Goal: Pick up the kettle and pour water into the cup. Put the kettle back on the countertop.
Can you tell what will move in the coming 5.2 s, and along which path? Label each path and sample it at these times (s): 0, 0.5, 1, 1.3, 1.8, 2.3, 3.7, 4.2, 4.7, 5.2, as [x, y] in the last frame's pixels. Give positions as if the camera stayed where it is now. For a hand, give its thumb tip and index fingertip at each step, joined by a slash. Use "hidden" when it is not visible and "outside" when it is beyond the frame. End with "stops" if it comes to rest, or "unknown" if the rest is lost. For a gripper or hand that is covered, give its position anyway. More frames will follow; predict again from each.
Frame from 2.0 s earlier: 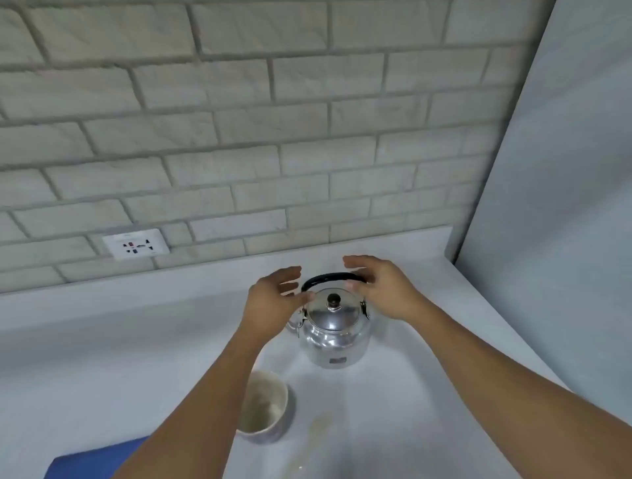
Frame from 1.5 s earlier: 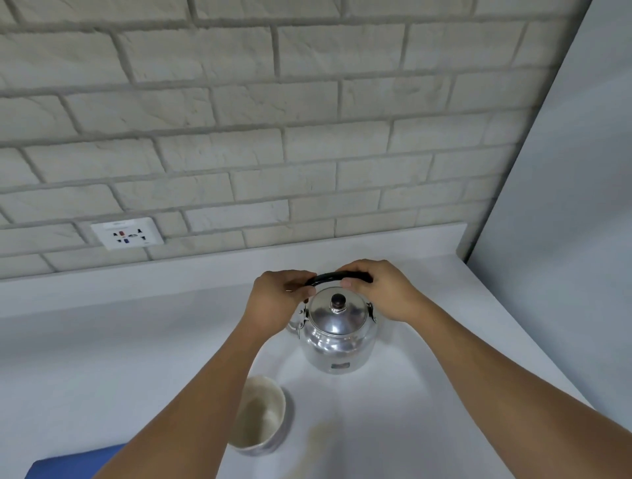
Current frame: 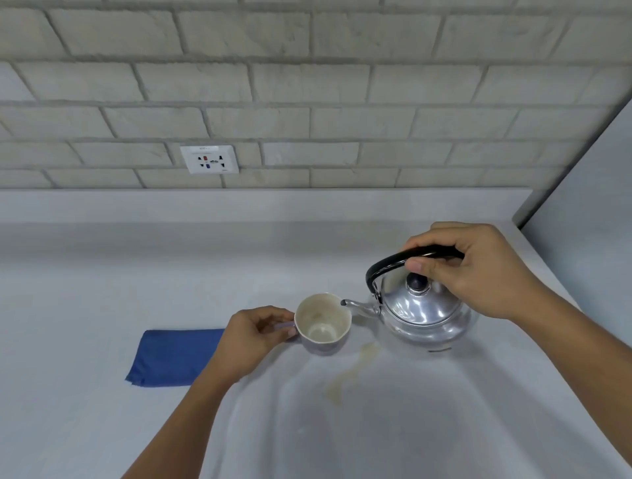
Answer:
silver kettle with black handle: [424, 309] [419, 308] [427, 305] [430, 303] [429, 301] [429, 297] [430, 310] [422, 285] [409, 272] [398, 268]
left hand: [294, 331]/[296, 320] [293, 330]/[295, 320] [294, 330]/[295, 321] [294, 330]/[295, 321] [294, 330]/[296, 321] [294, 330]/[296, 320] [294, 298]/[300, 280] [395, 247]/[397, 225] [388, 235]/[391, 223] [380, 234]/[382, 223]
right hand: [409, 264]/[403, 255] [389, 273]/[380, 266] [381, 271]/[375, 271] [380, 270]/[375, 270] [376, 268]/[370, 267] [368, 267]/[366, 267] [429, 256]/[428, 250] [433, 231]/[434, 223] [432, 226]/[426, 218] [419, 225]/[410, 218]

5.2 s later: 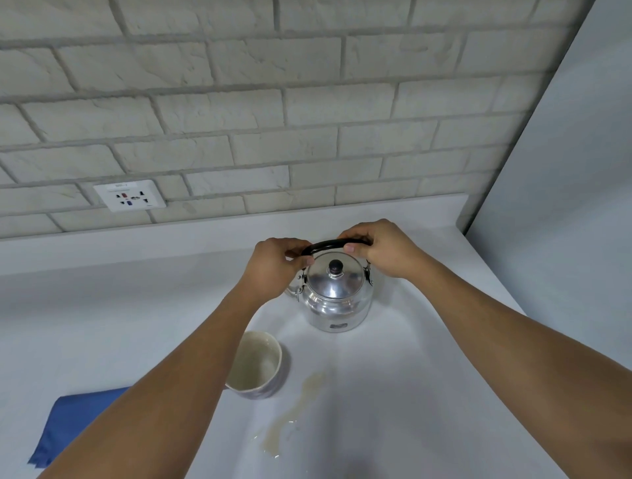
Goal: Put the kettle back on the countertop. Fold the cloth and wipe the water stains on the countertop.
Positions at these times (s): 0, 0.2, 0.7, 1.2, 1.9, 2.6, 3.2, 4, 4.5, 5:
folded blue cloth: [81, 420] [81, 420] [81, 420] [81, 420] [108, 425] [76, 449] outside outside [380, 422] [367, 430]
left hand: [309, 260]/[311, 248] [309, 260]/[311, 248] [303, 262]/[303, 241] [179, 346]/[181, 328] [57, 423]/[75, 395] [37, 437]/[39, 446] outside [189, 476]/[197, 448] [174, 475]/[184, 434] [174, 474]/[184, 433]
right hand: [347, 248]/[338, 240] [347, 247]/[338, 240] [346, 251]/[337, 236] [224, 333]/[220, 313] [161, 404]/[171, 386] [133, 425]/[128, 423] [305, 460]/[282, 453] outside/[342, 477] [366, 405]/[390, 379] [367, 446]/[349, 412]

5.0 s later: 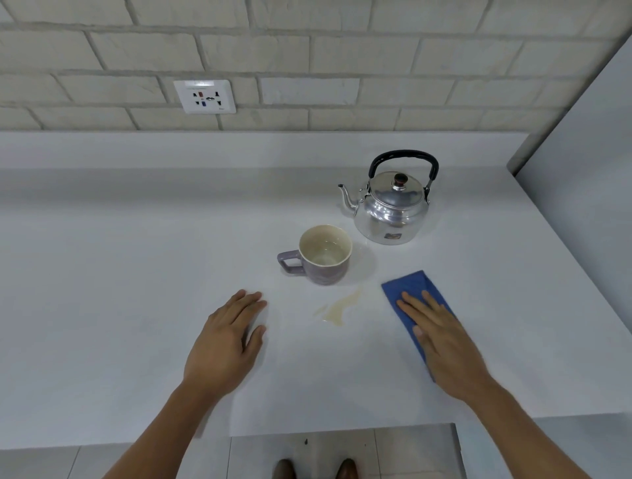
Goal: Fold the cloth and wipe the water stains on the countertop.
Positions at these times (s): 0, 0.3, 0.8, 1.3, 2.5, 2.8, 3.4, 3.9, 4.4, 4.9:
folded blue cloth: [419, 314] [419, 281] [405, 333] [331, 346] [334, 336] [339, 339] [346, 342] [301, 325] [201, 310] [188, 308]
left hand: [259, 326]/[262, 302] [259, 326]/[262, 302] [258, 327]/[261, 302] [258, 326]/[260, 300] [256, 327]/[256, 302] [260, 328]/[261, 307] [310, 322]/[309, 315] [259, 313]/[261, 300] [158, 301]/[155, 291] [146, 309]/[142, 302]
right hand: [418, 326]/[403, 300] [400, 284]/[404, 260] [403, 342]/[391, 312] [315, 373]/[303, 338] [334, 359]/[312, 337] [366, 321]/[354, 304] [379, 347]/[381, 346] [338, 311]/[339, 308] [246, 292]/[245, 288] [234, 287]/[233, 285]

